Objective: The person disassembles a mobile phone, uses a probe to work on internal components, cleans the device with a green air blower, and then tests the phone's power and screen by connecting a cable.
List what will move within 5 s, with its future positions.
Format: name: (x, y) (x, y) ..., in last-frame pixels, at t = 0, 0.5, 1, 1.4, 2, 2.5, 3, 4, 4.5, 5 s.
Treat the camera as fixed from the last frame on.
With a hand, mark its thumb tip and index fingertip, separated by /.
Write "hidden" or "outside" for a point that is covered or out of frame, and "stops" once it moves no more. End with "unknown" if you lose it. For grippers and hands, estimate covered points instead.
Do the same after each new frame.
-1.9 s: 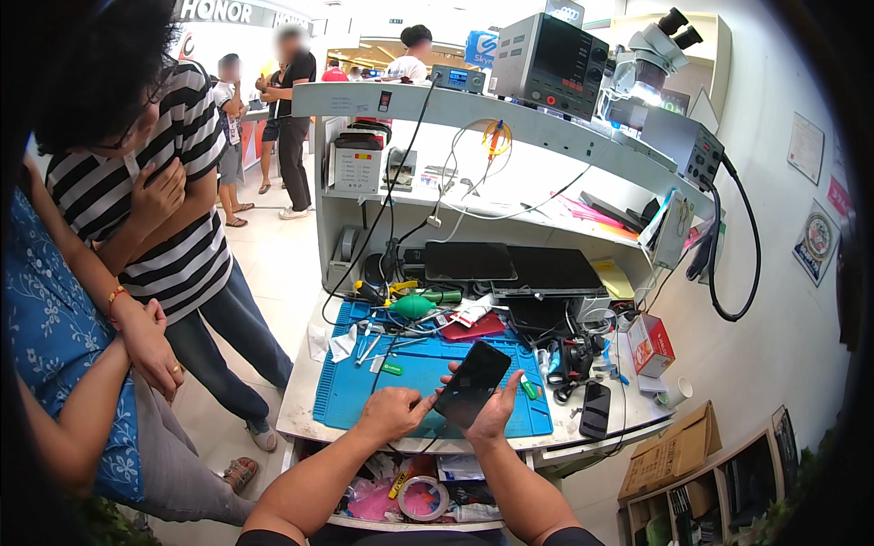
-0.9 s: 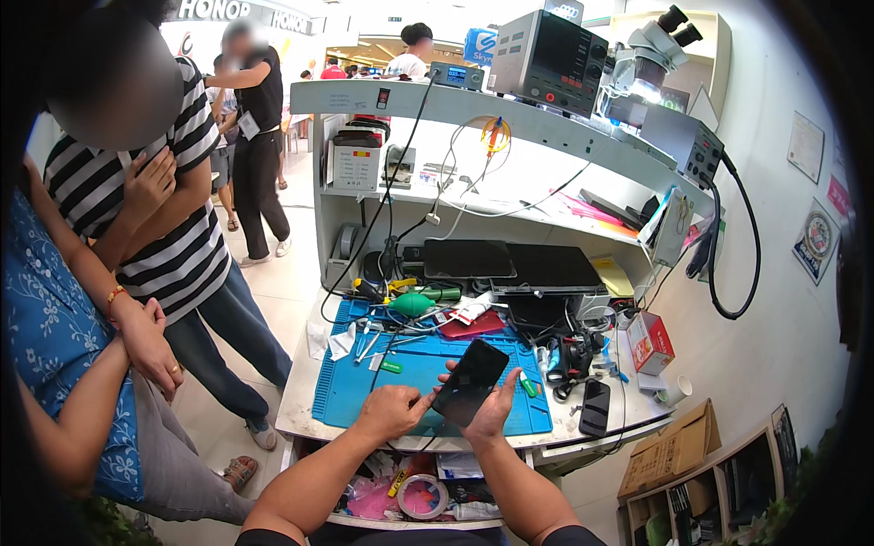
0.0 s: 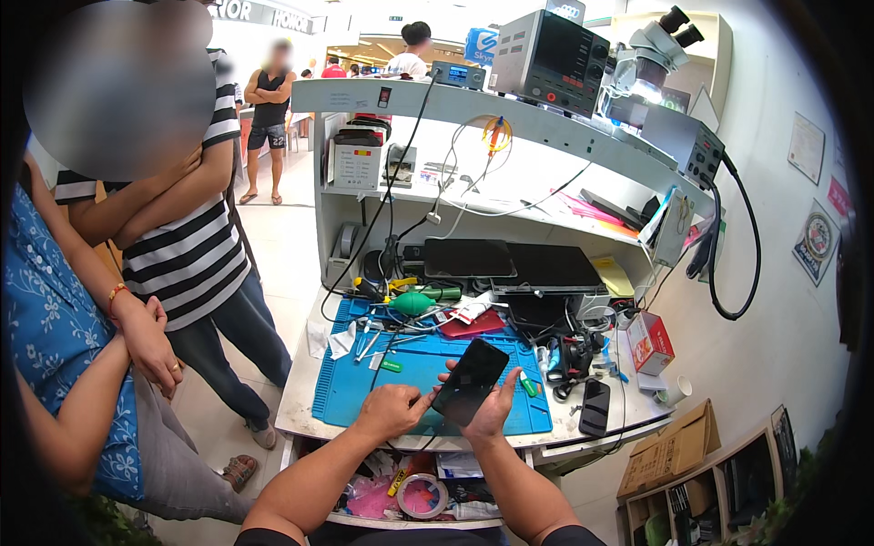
left hand: (433, 396)/(413, 408) (432, 397)/(413, 408) (423, 392)/(421, 384) (445, 426)/(458, 387) (450, 424)/(457, 390) (444, 412)/(451, 377) (444, 366)/(445, 348) (422, 403)/(419, 396) stops
right hand: (525, 369)/(467, 354) (524, 370)/(467, 354) (525, 370)/(467, 353) (525, 371)/(467, 355) (524, 371)/(465, 357) (521, 371)/(468, 355) (533, 366)/(478, 348) (515, 365)/(468, 350) (500, 368)/(464, 349) (496, 370)/(461, 350)

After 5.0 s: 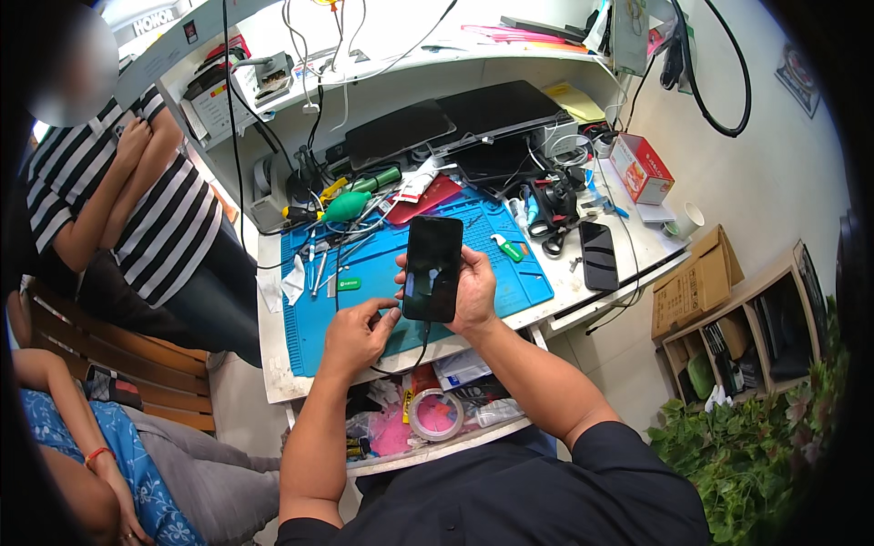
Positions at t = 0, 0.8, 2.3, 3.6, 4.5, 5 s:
black charging cable: (337, 295) (337, 295) (337, 295) (337, 295) (337, 295) (331, 313)
right hand: (464, 246)/(413, 239) (498, 235)/(412, 240) (494, 235)/(424, 244) (492, 235)/(422, 245) (490, 236)/(423, 245) (496, 233)/(432, 233)

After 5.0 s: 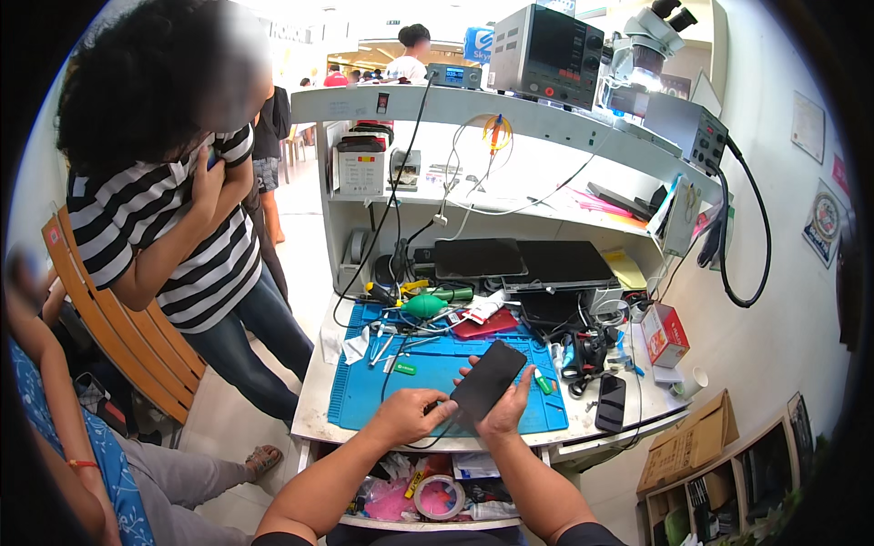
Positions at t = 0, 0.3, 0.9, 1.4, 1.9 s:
black smartphone: (488, 381) (490, 381) (491, 383) (493, 385) (508, 377)
right hand: (539, 367)/(487, 352) (540, 369)/(493, 352) (541, 372)/(495, 354) (543, 373)/(498, 355) (556, 367)/(515, 350)

